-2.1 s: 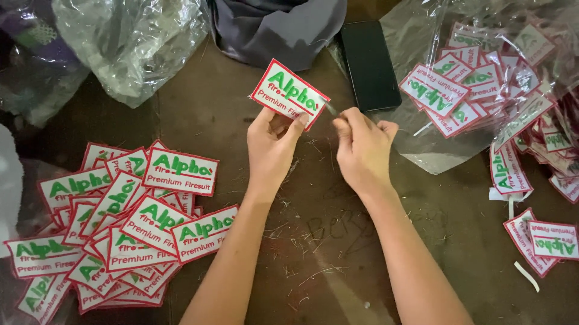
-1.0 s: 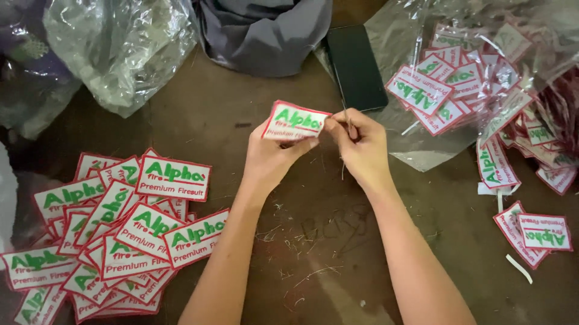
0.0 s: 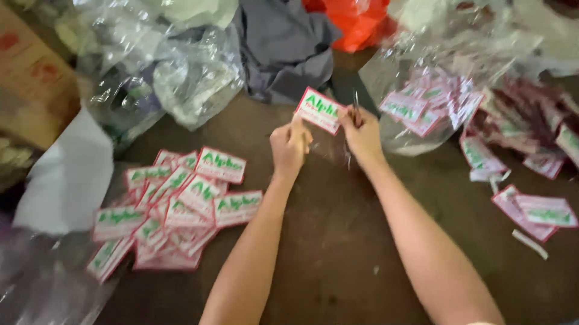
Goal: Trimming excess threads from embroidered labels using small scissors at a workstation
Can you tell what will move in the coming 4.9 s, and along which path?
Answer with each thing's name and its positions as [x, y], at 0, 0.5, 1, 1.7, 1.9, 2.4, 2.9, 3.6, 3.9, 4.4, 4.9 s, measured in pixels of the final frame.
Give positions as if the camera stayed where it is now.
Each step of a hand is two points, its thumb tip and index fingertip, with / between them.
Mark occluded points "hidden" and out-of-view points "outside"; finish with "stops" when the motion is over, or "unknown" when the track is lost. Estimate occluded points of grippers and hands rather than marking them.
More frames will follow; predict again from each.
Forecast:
red-bordered embroidered Alpha label: [320, 110] [242, 212] [241, 227] [226, 222] [224, 220] [221, 226] [221, 222] [231, 224] [234, 214] [240, 205] [238, 205]
small thread snips: [356, 111] [275, 186] [272, 201] [258, 220] [261, 213] [262, 216] [261, 214] [261, 209] [253, 225] [264, 251] [269, 255]
left hand: [298, 118]/[311, 140] [241, 213]/[227, 191] [226, 233]/[216, 208] [213, 229]/[212, 215] [212, 228]/[212, 215] [207, 229]/[211, 218] [210, 227]/[212, 215] [219, 232]/[223, 215] [224, 226]/[226, 212] [221, 223]/[225, 206] [221, 222]/[227, 206]
right hand: [340, 115]/[346, 125] [259, 197]/[269, 210] [256, 212]/[268, 231] [250, 229]/[259, 216] [256, 225]/[273, 212] [255, 226]/[271, 218] [255, 224]/[271, 214] [255, 225]/[273, 209] [240, 240]/[248, 210] [265, 248]/[237, 220] [257, 254]/[264, 256]

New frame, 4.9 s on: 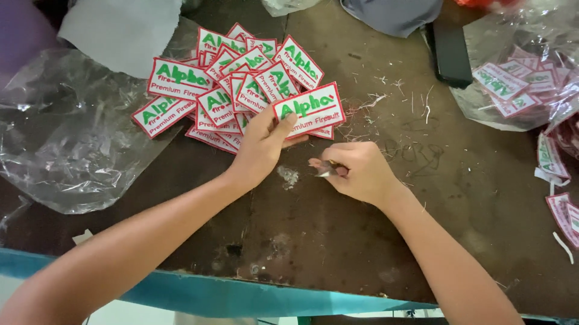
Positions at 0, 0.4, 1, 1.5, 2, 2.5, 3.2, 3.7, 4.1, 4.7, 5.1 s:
red-bordered embroidered Alpha label: [308, 110] [324, 121] [322, 123] [314, 103] [301, 99] [310, 110] [306, 103] [308, 104] [307, 104] [308, 106] [311, 116]
small thread snips: [334, 168] [340, 150] [330, 167] [362, 143] [341, 127] [345, 121] [337, 130] [336, 130] [333, 131] [340, 131] [338, 129]
left hand: [288, 120]/[294, 108] [306, 125]/[316, 116] [308, 128]/[313, 121] [300, 117]/[303, 113] [298, 117]/[294, 104] [308, 130]/[306, 114] [302, 121]/[300, 111] [299, 123]/[298, 112] [298, 123]/[296, 113] [300, 122]/[292, 104] [307, 133]/[306, 124]
right hand: [321, 163]/[328, 167] [325, 141]/[323, 136] [331, 149]/[327, 143] [344, 130]/[353, 126] [332, 132]/[345, 125] [336, 130]/[350, 122] [330, 138]/[340, 131] [331, 137]/[339, 130] [330, 142]/[339, 131] [331, 138]/[346, 127] [331, 136]/[347, 124]

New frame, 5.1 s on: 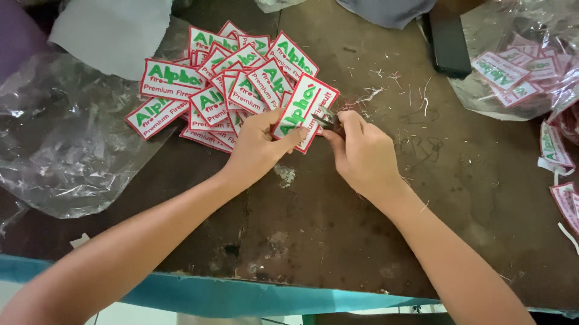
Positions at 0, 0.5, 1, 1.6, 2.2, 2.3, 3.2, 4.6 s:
red-bordered embroidered Alpha label: [305, 113] [303, 111] [301, 113] [292, 115] [293, 115] [293, 114] [290, 109] [311, 136]
small thread snips: [334, 125] [329, 128] [341, 118] [341, 122] [328, 131] [328, 130] [324, 132] [334, 124]
left hand: [301, 130]/[301, 121] [302, 128]/[300, 117] [298, 129]/[296, 117] [291, 130]/[297, 111] [303, 132]/[295, 115] [303, 130]/[294, 113] [294, 127]/[290, 121] [304, 137]/[312, 127]
right hand: [327, 132]/[342, 119] [323, 136]/[335, 126] [335, 127]/[348, 117] [334, 128]/[343, 114] [323, 137]/[333, 124] [323, 136]/[333, 124] [321, 139]/[332, 130] [326, 133]/[339, 122]

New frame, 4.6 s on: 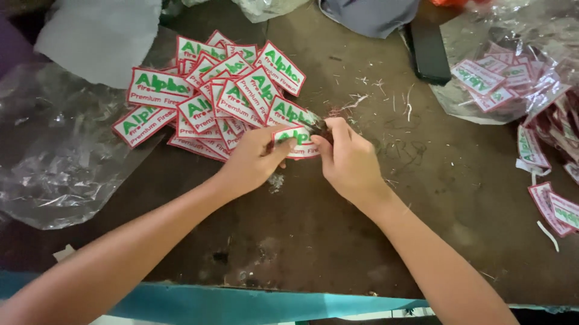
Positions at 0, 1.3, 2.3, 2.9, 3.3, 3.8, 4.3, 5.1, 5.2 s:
red-bordered embroidered Alpha label: [299, 142] [297, 133] [293, 138] [286, 146] [285, 145] [281, 141] [288, 142] stops
left hand: [292, 142]/[300, 133] [286, 130]/[288, 121] [287, 129]/[287, 121] [290, 131]/[290, 126] [289, 129]/[288, 128] [283, 127]/[283, 129] [286, 128]/[282, 112] [287, 127]/[286, 109] [289, 126]/[286, 107]
right hand: [314, 139]/[327, 128] [310, 141]/[319, 134] [314, 141]/[321, 136] [311, 143]/[323, 134] [311, 143]/[323, 133] [305, 148]/[318, 139] [305, 146]/[321, 140] [312, 142]/[321, 139] [311, 142]/[325, 135]

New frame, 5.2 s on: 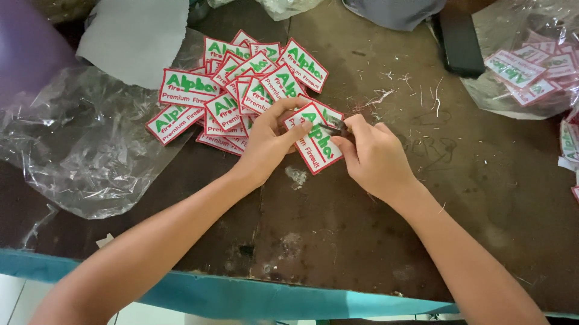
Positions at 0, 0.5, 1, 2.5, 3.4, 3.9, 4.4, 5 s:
red-bordered embroidered Alpha label: [314, 138] [312, 141] [314, 142] [332, 117] [333, 115] [330, 106] [332, 113] [327, 115]
left hand: [311, 123]/[308, 104] [311, 126]/[308, 107] [312, 128]/[310, 109] [303, 120]/[310, 109] [304, 122]/[313, 111] [313, 130]/[321, 120] stops

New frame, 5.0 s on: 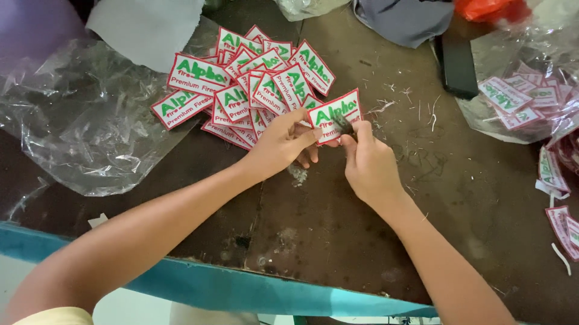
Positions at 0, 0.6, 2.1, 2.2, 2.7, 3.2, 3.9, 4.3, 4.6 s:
left hand: [318, 132]/[323, 122] [318, 130]/[325, 128] [318, 129]/[328, 113] [320, 131]/[329, 113] [328, 140]/[341, 124] [315, 123]/[324, 117] [318, 128]/[324, 109] [321, 133]/[328, 119] [319, 130]/[327, 119]

